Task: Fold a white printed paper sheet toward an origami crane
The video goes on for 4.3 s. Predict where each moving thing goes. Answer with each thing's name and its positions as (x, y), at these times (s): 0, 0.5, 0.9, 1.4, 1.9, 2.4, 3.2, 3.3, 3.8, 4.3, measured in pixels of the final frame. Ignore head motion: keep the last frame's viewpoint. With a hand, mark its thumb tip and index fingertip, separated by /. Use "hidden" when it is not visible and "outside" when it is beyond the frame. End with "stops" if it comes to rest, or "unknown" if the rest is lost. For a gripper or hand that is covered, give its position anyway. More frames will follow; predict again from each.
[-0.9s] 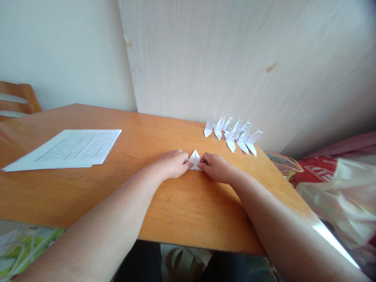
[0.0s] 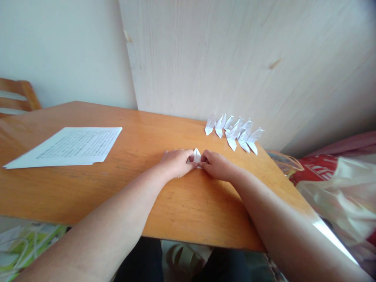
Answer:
left hand: (197, 164)/(192, 162) (198, 165)/(192, 162) (200, 165)/(192, 163) (199, 166)/(192, 163) (199, 166)/(192, 163) (194, 164)/(194, 163) (191, 167)/(193, 165) (190, 167)/(193, 165) (187, 168)/(193, 166) (186, 168)/(193, 167)
right hand: (202, 164)/(204, 164) (203, 165)/(204, 165) (201, 167)/(207, 165) (208, 169)/(211, 166) (207, 164)/(204, 163) (198, 168)/(199, 167) (192, 170)/(199, 169) (190, 170)/(199, 169) (190, 168)/(197, 168) (195, 168)/(199, 168)

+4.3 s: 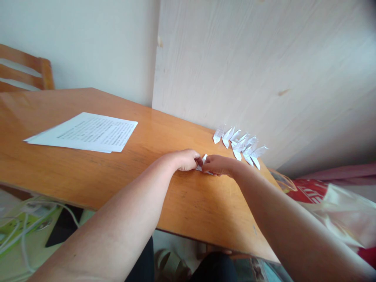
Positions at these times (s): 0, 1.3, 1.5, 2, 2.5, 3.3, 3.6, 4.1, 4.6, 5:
partly folded white printed paper: (203, 162) (204, 160) (204, 161) (204, 163) (205, 163) (207, 164) (208, 165) (208, 165) (206, 164) (215, 158)
left hand: (196, 171)/(203, 171) (197, 171)/(203, 171) (198, 170)/(203, 171) (200, 172)/(202, 169) (199, 171)/(202, 168) (199, 169)/(200, 167) (198, 168)/(201, 167) (199, 165)/(200, 165) (200, 166)/(200, 165) (202, 160)/(206, 154)
right hand: (204, 172)/(208, 173) (199, 171)/(205, 172) (200, 171)/(205, 172) (207, 173)/(210, 173) (210, 174)/(214, 174) (218, 177)/(219, 175) (218, 174)/(219, 172) (220, 169)/(219, 169) (211, 171)/(211, 169) (223, 160)/(227, 165)

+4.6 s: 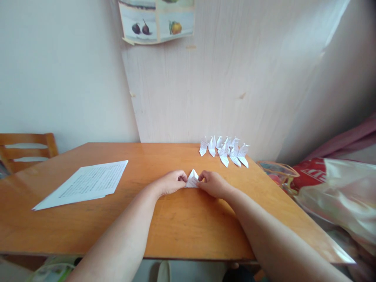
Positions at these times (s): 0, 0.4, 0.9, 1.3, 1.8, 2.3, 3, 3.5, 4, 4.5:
partly folded white printed paper: (193, 180) (197, 173) (194, 168) (195, 173) (194, 177) (193, 181) (190, 182) (191, 184) (190, 182) (189, 181)
left hand: (187, 185)/(188, 184) (186, 178)/(190, 172) (190, 168)/(189, 169) (191, 167)/(190, 166) (189, 166)/(189, 169) (192, 169)/(190, 174) (191, 168)/(187, 174) (192, 170)/(188, 175) (191, 169)/(187, 174) (188, 167)/(185, 174)
right hand: (200, 186)/(200, 183) (203, 173)/(208, 176) (201, 167)/(200, 159) (199, 169)/(199, 173) (198, 171)/(199, 176) (197, 170)/(198, 179) (193, 177)/(193, 184) (197, 169)/(198, 179) stops

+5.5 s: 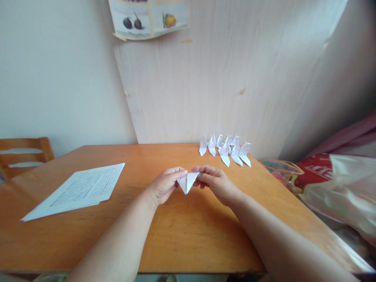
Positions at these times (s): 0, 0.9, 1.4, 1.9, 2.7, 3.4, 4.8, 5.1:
partly folded white printed paper: (187, 181) (189, 167) (190, 166) (189, 166) (190, 169) (196, 175) stops
left hand: (188, 171)/(188, 178) (189, 169)/(193, 169) (189, 169)/(191, 170) (189, 168)/(192, 169) (187, 167)/(191, 172) (195, 179)/(196, 174) (192, 176)/(191, 175) (192, 174)/(193, 176)
right hand: (197, 176)/(193, 173) (198, 173)/(197, 168) (196, 175)/(197, 176) (196, 177)/(197, 176) (196, 174)/(199, 179) (200, 169)/(202, 174) (203, 167)/(201, 172) (197, 173)/(195, 174)

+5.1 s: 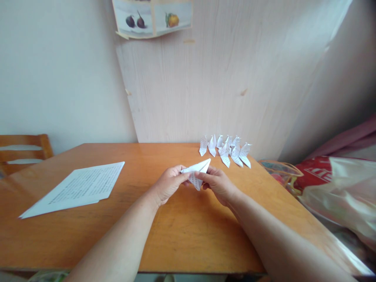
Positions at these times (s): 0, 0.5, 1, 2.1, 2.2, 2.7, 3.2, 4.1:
partly folded white printed paper: (197, 173) (198, 175) (198, 182) (198, 188) stops
left hand: (192, 174)/(193, 176) (192, 171)/(193, 178) (192, 187)/(193, 179) (189, 193)/(193, 182) (188, 192)/(192, 184) (189, 193)/(193, 195) (190, 192)/(193, 193) (196, 199)/(200, 194)
right hand: (197, 173)/(195, 174) (202, 168)/(200, 173) (199, 173)/(200, 175) (204, 176)/(205, 166) (205, 176)/(205, 166) (207, 180)/(206, 177) (208, 180)/(205, 177) (207, 184)/(203, 177)

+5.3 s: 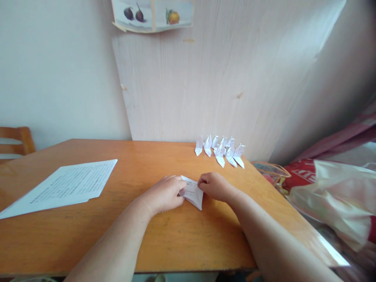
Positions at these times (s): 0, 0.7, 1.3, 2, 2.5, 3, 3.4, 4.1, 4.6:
partly folded white printed paper: (193, 192) (193, 193) (193, 192) (190, 189) (191, 188) (188, 194) (186, 188) (185, 190) (186, 187)
left hand: (181, 197)/(182, 197) (188, 202)/(183, 197) (187, 196)/(185, 199) (192, 198)/(183, 189) (189, 190)/(182, 185) (183, 188)/(183, 188) (177, 190)/(183, 180) (177, 184)/(179, 181) (179, 185)/(179, 180)
right hand: (203, 185)/(200, 189) (206, 192)/(198, 191) (205, 193)/(198, 193) (203, 188)/(198, 189) (198, 184)/(199, 186) (197, 190)/(194, 186) (196, 184)/(196, 187) (192, 184)/(196, 186) (193, 179)/(195, 186)

